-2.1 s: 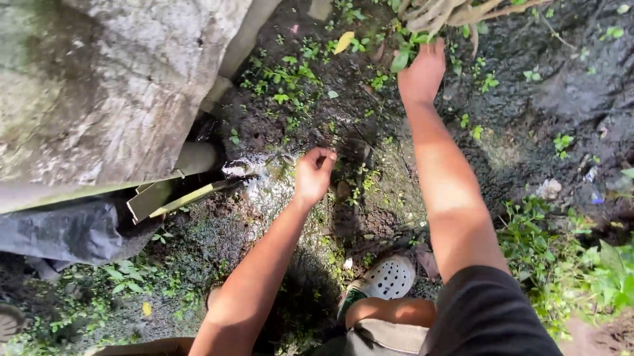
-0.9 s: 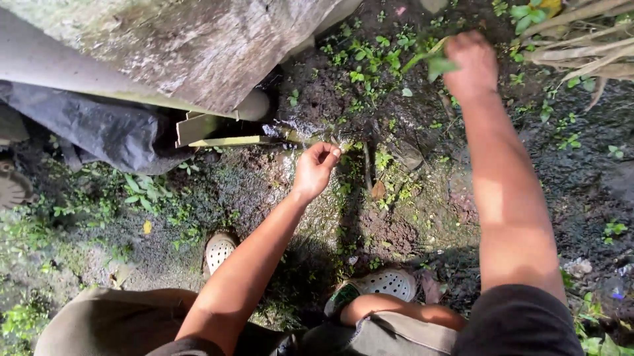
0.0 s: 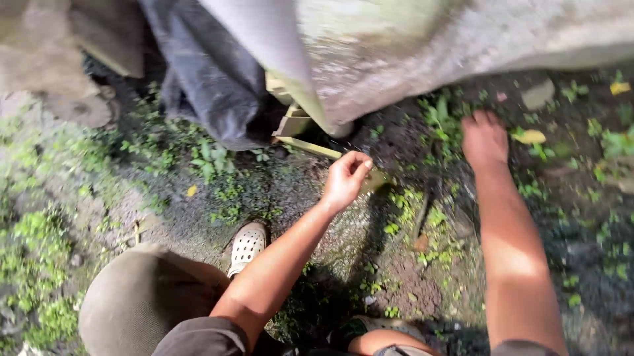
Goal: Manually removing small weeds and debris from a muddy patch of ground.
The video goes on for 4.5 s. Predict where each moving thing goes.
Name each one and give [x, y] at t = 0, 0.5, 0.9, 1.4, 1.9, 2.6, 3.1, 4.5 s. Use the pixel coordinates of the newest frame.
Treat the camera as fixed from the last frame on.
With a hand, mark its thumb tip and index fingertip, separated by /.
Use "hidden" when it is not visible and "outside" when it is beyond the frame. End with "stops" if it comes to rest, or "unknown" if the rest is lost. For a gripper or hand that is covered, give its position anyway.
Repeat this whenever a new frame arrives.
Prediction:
broad-leaved weed sprig: [443, 117] [431, 149] [523, 240] outside outside hidden hidden hidden
left hand: [370, 163]/[372, 162] [357, 144]/[356, 141] [405, 182]/[407, 182] [487, 256]/[486, 255] [463, 236]/[465, 234] [440, 136]/[465, 111] [430, 136]/[445, 138] [371, 169]/[368, 167]
right hand: [469, 128]/[467, 127] [449, 160]/[450, 157] [507, 256]/[511, 262] outside outside [514, 250]/[527, 247] [498, 267]/[505, 261] [455, 230]/[450, 226]

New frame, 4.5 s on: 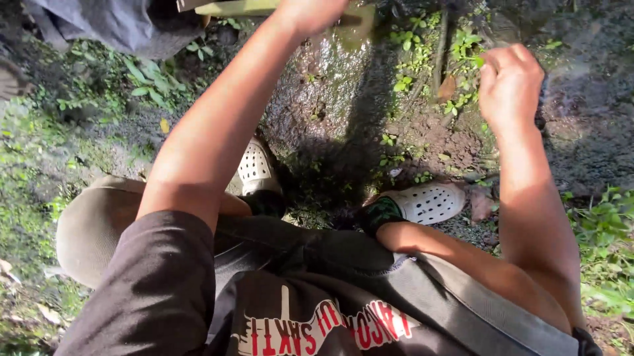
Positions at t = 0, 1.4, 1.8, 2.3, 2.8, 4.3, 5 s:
bunch of light green seedlings: [477, 61] [470, 40] [440, 38] [483, 83] [491, 82] [481, 86] [475, 82]
bunch of small green weeds: hidden [425, 11] [418, 30] [397, 50] hidden [434, 15] [387, 30]
left hand: [349, 17]/[343, 14] [423, 37]/[422, 7] [414, 43]/[411, 28] [395, 60]/[392, 59] [390, 80]/[393, 76] [432, 19]/[435, 14] [391, 39]/[388, 30]
right hand: [492, 61]/[484, 56] [485, 52]/[483, 45] [451, 50]/[450, 47] [484, 91]/[489, 80] [502, 90]/[497, 84] [482, 97]/[491, 84] [477, 95]/[483, 88]

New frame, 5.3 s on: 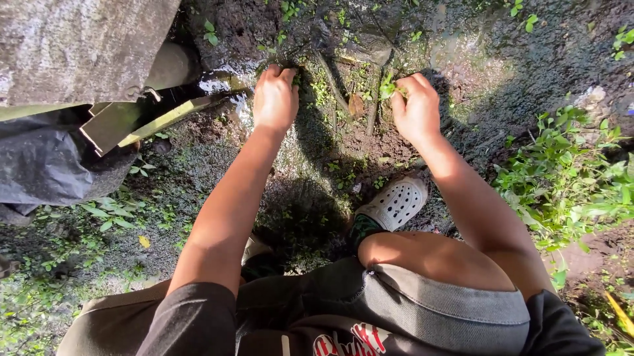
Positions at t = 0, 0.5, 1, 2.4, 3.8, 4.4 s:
bunch of light green seedlings: [387, 88] [329, 92] [358, 82] [597, 153] hidden hidden
bunch of small green weeds: [296, 78] [292, 90] [318, 71] hidden hidden hidden
small tuft of weeds: hidden hidden hidden [564, 4] outside outside
left hand: [295, 89]/[292, 76] [296, 98]/[290, 92] [320, 91]/[319, 82] [429, 88]/[426, 66] [447, 72]/[443, 45] [435, 60]/[429, 35]
right hand: [397, 92]/[394, 88] [339, 100]/[337, 87] [368, 88]/[365, 83] [589, 153]/[602, 148] outside outside

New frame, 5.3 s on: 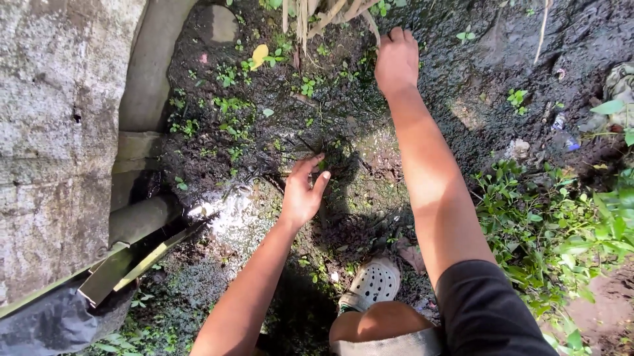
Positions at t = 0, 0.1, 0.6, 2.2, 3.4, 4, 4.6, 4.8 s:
small tuft of weeds: [381, 42] [381, 35] [378, 16] [504, 175] hidden hidden hidden hidden
handful of tiny weed sprouts: hidden hidden hidden hidden hidden [301, 92] [271, 89] [261, 88]
left hand: [327, 172]/[321, 154] [326, 172]/[321, 154] [329, 164]/[323, 151] [340, 188]/[337, 167] [339, 169]/[334, 156] [291, 184]/[287, 170] [226, 205]/[227, 186] [224, 208]/[225, 191]
right hand: [388, 55]/[385, 42] [394, 50]/[384, 38] [378, 19]/[386, 11] [509, 180]/[507, 149] unknown

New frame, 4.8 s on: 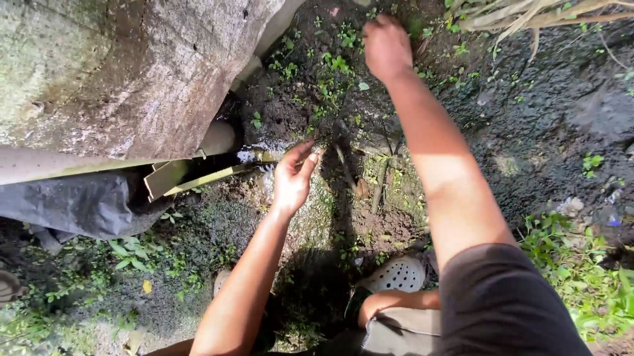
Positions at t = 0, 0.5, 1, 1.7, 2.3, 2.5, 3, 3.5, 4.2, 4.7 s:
handful of tiny weed sprouts: [374, 60] [351, 50] [329, 61] [327, 59] [353, 69] [338, 97] [349, 64] [343, 82] [332, 97] [326, 103]
left hand: [314, 155]/[312, 140] [314, 155]/[309, 142] [317, 152]/[315, 141] [315, 156]/[314, 144] [316, 157]/[313, 145] [313, 156]/[310, 142] [315, 157]/[314, 145] [308, 156]/[307, 145] [304, 158]/[306, 150] [305, 159]/[308, 153]
right hand: [369, 43]/[368, 38] [361, 50]/[354, 55] [339, 65]/[329, 60] [336, 62]/[326, 53] [361, 73]/[351, 63] [343, 96]/[335, 90] [343, 67]/[353, 58] [344, 82]/[341, 79] [336, 98]/[331, 100] [341, 104]/[331, 105]

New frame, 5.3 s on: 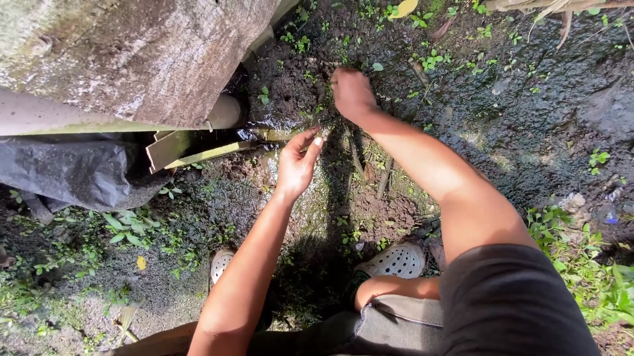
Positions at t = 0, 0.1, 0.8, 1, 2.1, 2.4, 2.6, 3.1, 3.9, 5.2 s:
handful of tiny weed sprouts: [334, 83] [345, 77] [344, 56] [346, 76] hidden hidden hidden hidden hidden [389, 122]
left hand: [320, 139]/[319, 130] [318, 139]/[317, 131] [320, 141]/[318, 132] [321, 141]/[320, 133] [311, 144]/[307, 134] [315, 143]/[314, 136] [315, 140]/[312, 132] [314, 141]/[312, 132] [305, 146]/[301, 136] [299, 120]/[302, 115]
right hand: [340, 82]/[333, 86] [352, 75]/[344, 77] [363, 72]/[349, 69] [347, 81]/[347, 82] [401, 10]/[392, 3] [390, 7]/outside [381, 7]/outside [375, 8]/outside [336, 13]/[331, 14] [382, 119]/[382, 114]

